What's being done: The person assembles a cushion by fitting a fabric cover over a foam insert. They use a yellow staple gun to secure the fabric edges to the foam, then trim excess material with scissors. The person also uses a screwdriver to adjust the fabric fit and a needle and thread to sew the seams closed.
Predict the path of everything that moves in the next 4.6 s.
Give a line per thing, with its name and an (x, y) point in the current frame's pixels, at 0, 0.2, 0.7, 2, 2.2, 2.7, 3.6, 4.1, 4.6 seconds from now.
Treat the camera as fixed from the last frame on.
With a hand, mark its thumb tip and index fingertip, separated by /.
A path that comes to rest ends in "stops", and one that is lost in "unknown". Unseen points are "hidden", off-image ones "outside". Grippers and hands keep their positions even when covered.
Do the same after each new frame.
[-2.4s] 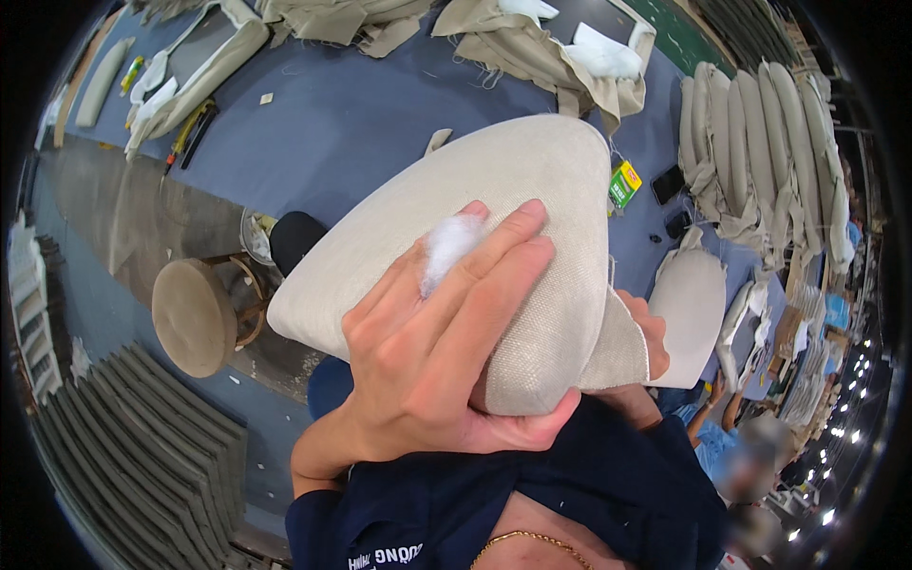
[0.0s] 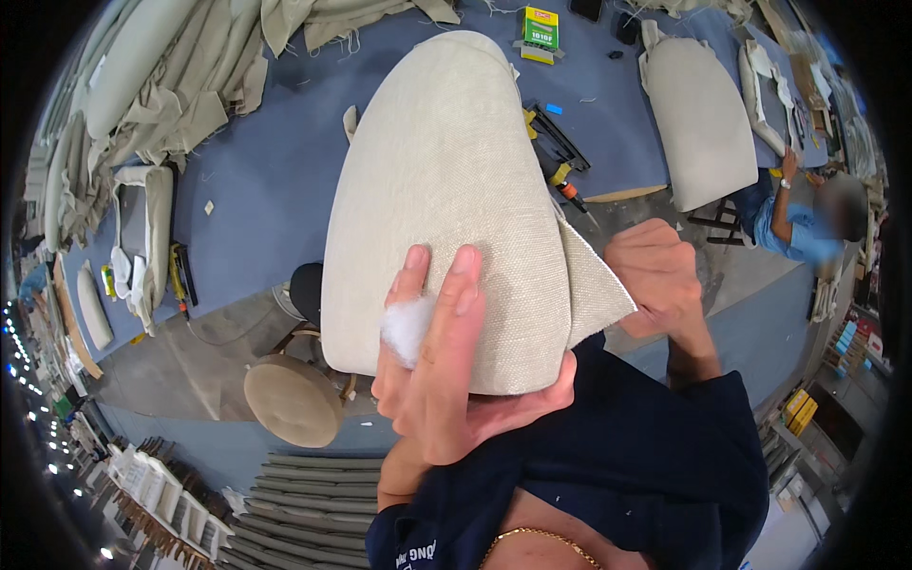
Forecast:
beige fabric-covered seat cushion: (445, 228) (425, 248) (426, 262) (441, 218) (427, 186) (323, 180) (260, 166) (225, 132) (220, 177)
wad of white stuffing: (408, 328) (388, 344) (405, 352) (375, 347) (293, 322) (175, 281) (122, 176) (139, 171) (133, 181)
thin dark metal stuffing tool: hidden hidden hidden (600, 262) (570, 100) (123, 194) (101, 192) (106, 185) (107, 180)
left hand: (551, 337)/(457, 276) (542, 348)/(446, 292) (542, 356)/(455, 306) (536, 347)/(404, 307) (465, 327)/(327, 278) (173, 287)/(147, 243) (120, 188)/(124, 182) (153, 198)/(101, 230) (189, 261)/(162, 283)
right hand: (580, 303)/(593, 282) (576, 294)/(586, 283) (571, 307)/(589, 290) (586, 252)/(597, 243) (555, 113)/(558, 116) (142, 200)/(161, 178) (126, 193)/(150, 164) (118, 187)/(155, 169) (121, 191)/(134, 187)

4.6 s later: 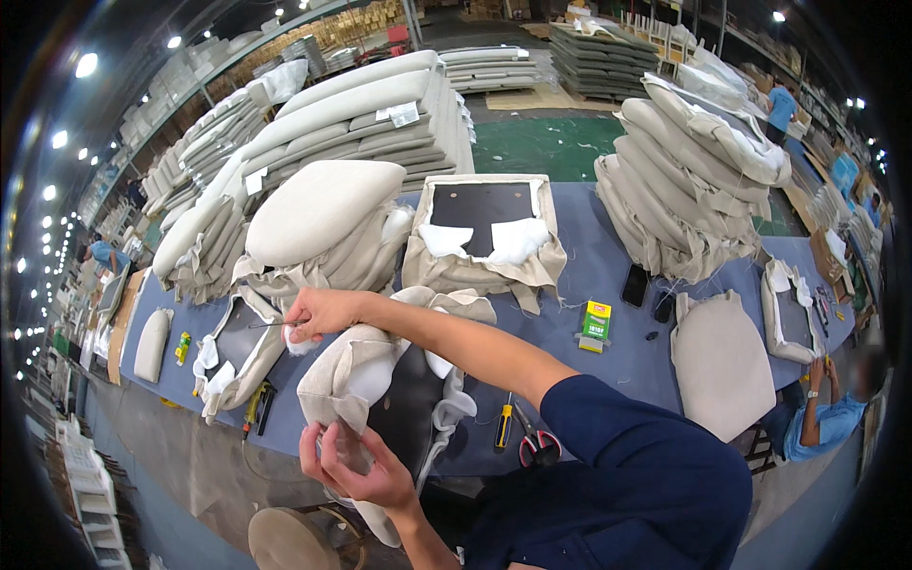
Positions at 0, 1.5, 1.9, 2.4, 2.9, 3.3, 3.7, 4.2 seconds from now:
beige fabric-covered seat cushion: (392, 402) (336, 440) (347, 424) (351, 414) (354, 411) (354, 410) (350, 418) (337, 430)
wad of white stuffing: (298, 342) (355, 400) (348, 418) (353, 418) (357, 418) hidden hidden hidden
thin dark metal stuffing tool: (279, 325) (374, 392) (386, 404) (385, 402) (390, 406) (400, 427) (391, 423) hidden
left hand: (354, 430)/(334, 431) (334, 423)/(337, 421) (331, 425)/(332, 424) (346, 428)/(347, 429) (338, 430)/(342, 431) (334, 431)/(339, 431) (340, 430)/(344, 431) (333, 419)/(333, 420)
right hand: (288, 342)/(295, 345) (356, 408)/(349, 391) (353, 427)/(336, 417) (355, 411)/(348, 400) (366, 420)/(359, 414) (356, 429)/(337, 404) (360, 422)/(345, 413) (449, 416)/(450, 414)

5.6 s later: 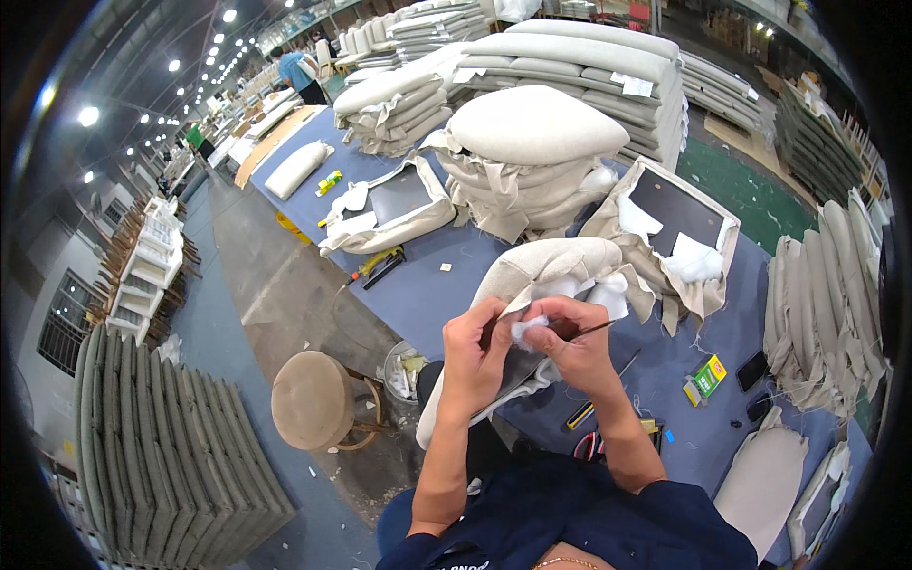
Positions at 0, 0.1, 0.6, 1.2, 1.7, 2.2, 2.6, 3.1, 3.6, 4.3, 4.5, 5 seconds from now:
beige fabric-covered seat cushion: (520, 325) (518, 326) (506, 318) (501, 316) (511, 312) (513, 319) (485, 346) (488, 353) (522, 362) (528, 360) (553, 347) (603, 333)
wad of white stuffing: (526, 331) (524, 329) (508, 310) hidden hidden hidden hidden hidden hidden hidden hidden hidden
thin dark metal stuffing tool: (587, 331) (580, 330) (552, 325) (518, 318) (521, 331) (528, 345) (559, 343) (559, 346) (613, 396) (623, 379) hidden hidden
left hand: (517, 313)/(511, 323) (511, 312)/(507, 325) (494, 315)/(493, 325) (465, 293)/(471, 307) (463, 299)/(475, 310) (497, 321)/(497, 333) (519, 323)/(515, 327) (535, 334)/(529, 337) (601, 373)/(585, 296) (606, 360)/(619, 322) (605, 352)/(617, 315) (642, 354)/(655, 320)
right hand: (524, 333)/(523, 317) (519, 331)/(518, 316) (500, 316)/(510, 304) (532, 333)/(526, 320) (531, 349)/(525, 341) (525, 354)/(515, 353) (557, 360)/(550, 365) (558, 356)/(547, 370) (607, 404)/(600, 409) (618, 382)/(612, 395) (615, 382)/(604, 390) (640, 377)/(625, 382)

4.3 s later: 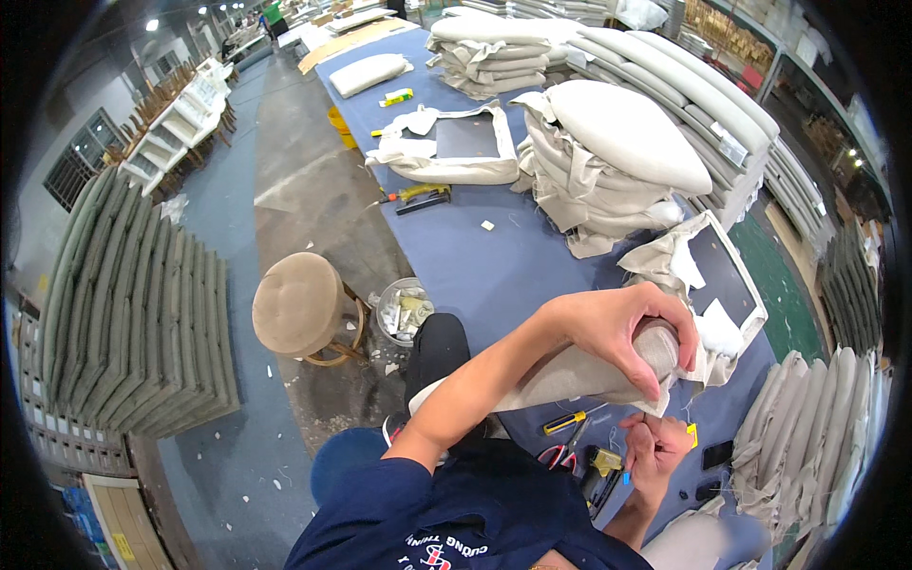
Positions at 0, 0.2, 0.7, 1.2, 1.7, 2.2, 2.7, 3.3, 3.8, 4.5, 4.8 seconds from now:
beige fabric-covered seat cushion: (577, 368) (607, 365) (654, 372) (603, 350) (581, 346) (585, 356) (592, 357) (582, 366) (578, 360) (622, 357) (626, 356)
thin dark metal stuffing tool: (643, 419) hidden hidden hidden (644, 368) (650, 396) (650, 399) (651, 403) (646, 405) (635, 421) hidden
left hand: (651, 401)/(676, 370) (651, 391)/(675, 362) (678, 407)/(702, 382) (699, 376)/(705, 360) (671, 336)/(668, 330) (665, 362)/(668, 354) (672, 380)/(674, 370) (667, 388)/(669, 374) (660, 385)/(660, 371) (635, 402)/(676, 359) (641, 409)/(680, 368)
right hand: (640, 421)/(623, 429) (638, 420)/(622, 422) (663, 426)/(647, 424) (687, 410)/(664, 415) (648, 367)/(623, 378) (653, 399)/(629, 414) (654, 402)/(627, 409) (652, 404)/(625, 415) (644, 407)/(621, 423) (631, 423)/(614, 430) (638, 428)/(615, 436)

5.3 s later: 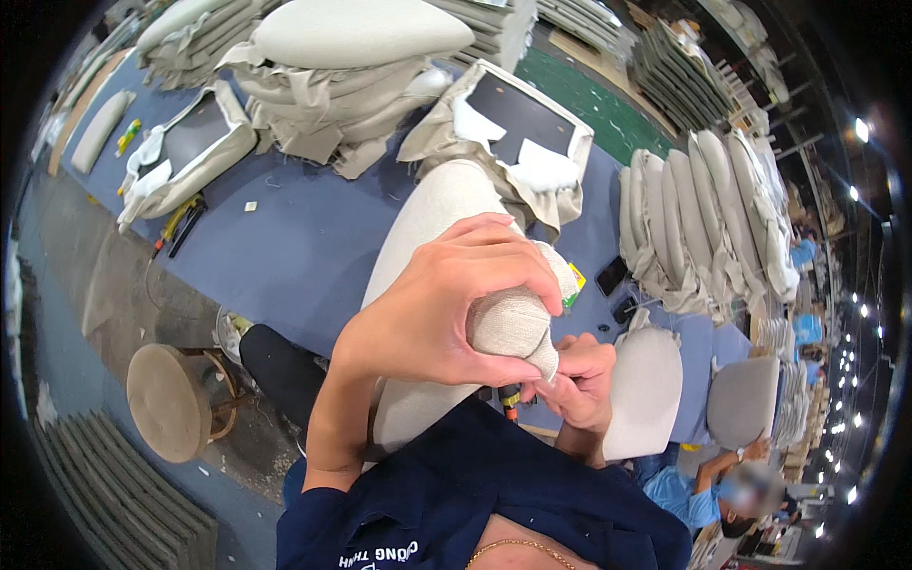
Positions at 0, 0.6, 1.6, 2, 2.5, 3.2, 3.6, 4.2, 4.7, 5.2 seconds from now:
beige fabric-covered seat cushion: (453, 299) (481, 302) (443, 250) (434, 206) (470, 260) (455, 303) (433, 295) (393, 276) (369, 305) (366, 314)
thin dark metal stuffing tool: hidden hidden hidden hidden hidden (478, 301) (486, 268) (395, 317) (407, 343) (399, 370)
left hand: (525, 371)/(547, 311) (521, 386)/(541, 324) (315, 294)/(304, 193) (354, 337)/(342, 243) (498, 393)/(504, 339) (464, 439)/(469, 389) (387, 401)/(358, 331) (338, 314)/(260, 271) (315, 337)/(284, 294) (370, 374)/(326, 310)
right hand: (537, 375)/(519, 389) (529, 388)/(516, 399) (581, 294)/(581, 298) (593, 289)/(591, 291) (524, 279)/(511, 284) (503, 284)/(485, 296) (495, 290)/(475, 314) (426, 347)/(409, 354) (421, 355)/(408, 352) (411, 383)/(402, 372)

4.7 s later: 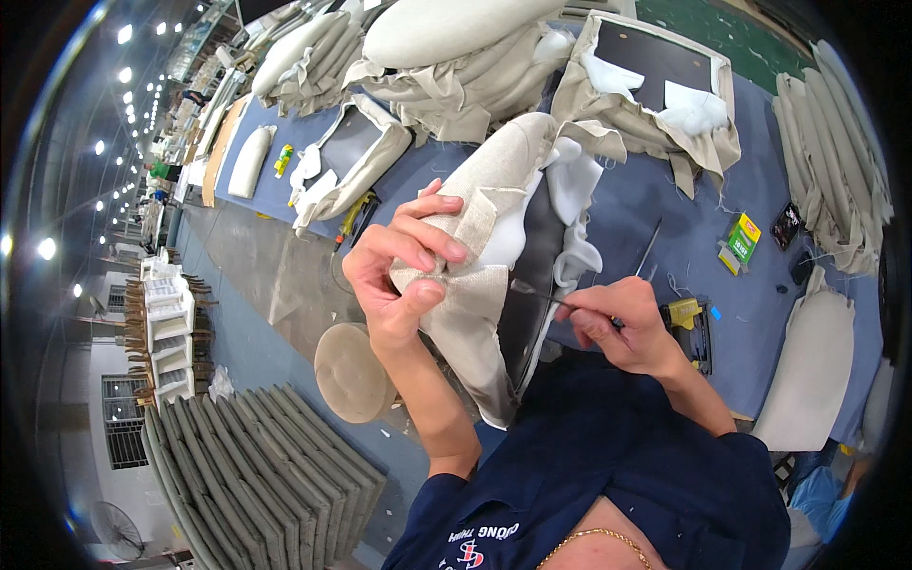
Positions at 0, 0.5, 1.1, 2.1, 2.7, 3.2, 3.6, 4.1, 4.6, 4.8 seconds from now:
beige fabric-covered seat cushion: (499, 264) (497, 272) (534, 283) (576, 269) (594, 259) (585, 268) (470, 267) (486, 245) (505, 282) (525, 290)
thin dark metal stuffing tool: (556, 301) (545, 327) hidden hidden hidden hidden (577, 302) (554, 247) hidden hidden
left hand: (448, 294)/(423, 262) (505, 328)/(459, 271) (598, 347)/(570, 293) (623, 359)/(600, 296) (627, 368)/(606, 310) (623, 386)/(604, 329) (473, 261)/(428, 208) (492, 271)/(490, 248) (526, 334)/(463, 263) (555, 344)/(499, 258)
right hand: (569, 313)/(557, 310) (556, 340)/(547, 329) (625, 355)/(622, 347) (623, 369)/(621, 361) (610, 379)/(611, 370) (624, 392)/(621, 388) (594, 311)/(589, 302) (550, 254)/(558, 245) (596, 280)/(593, 269) (615, 311)/(622, 286)

